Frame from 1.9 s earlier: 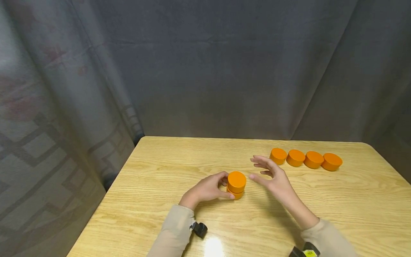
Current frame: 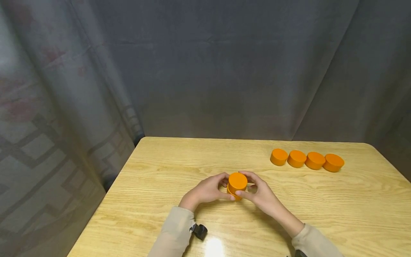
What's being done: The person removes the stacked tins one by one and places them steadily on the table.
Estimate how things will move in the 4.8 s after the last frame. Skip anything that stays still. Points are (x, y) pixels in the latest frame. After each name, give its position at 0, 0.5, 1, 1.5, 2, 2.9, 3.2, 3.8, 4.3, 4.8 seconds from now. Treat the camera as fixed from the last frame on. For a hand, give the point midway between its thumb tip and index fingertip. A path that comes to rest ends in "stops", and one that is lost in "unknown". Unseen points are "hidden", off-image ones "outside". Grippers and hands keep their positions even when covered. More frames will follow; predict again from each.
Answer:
round orange tin: (238, 183) (244, 178) (251, 171) (260, 165) (271, 161) (294, 153) (301, 152) (314, 151) (327, 153) (337, 155)
right hand: (241, 183) (247, 177) (254, 171) (264, 165) (274, 160) (299, 154) (306, 152) (320, 152) (334, 152) (345, 153)

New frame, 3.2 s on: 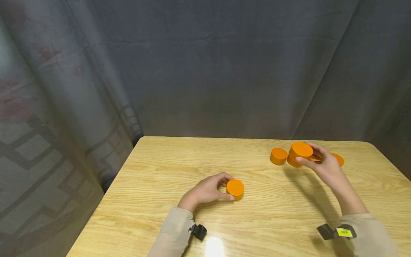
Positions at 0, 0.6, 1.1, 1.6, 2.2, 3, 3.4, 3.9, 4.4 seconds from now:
round orange tin: (301, 151) (315, 151) (327, 152) (338, 154) (348, 156) (360, 160) (360, 162) (354, 164) (353, 165)
right hand: (307, 152) (321, 151) (335, 151) (345, 153) (357, 156) (367, 159) (371, 162) (356, 162) (359, 165)

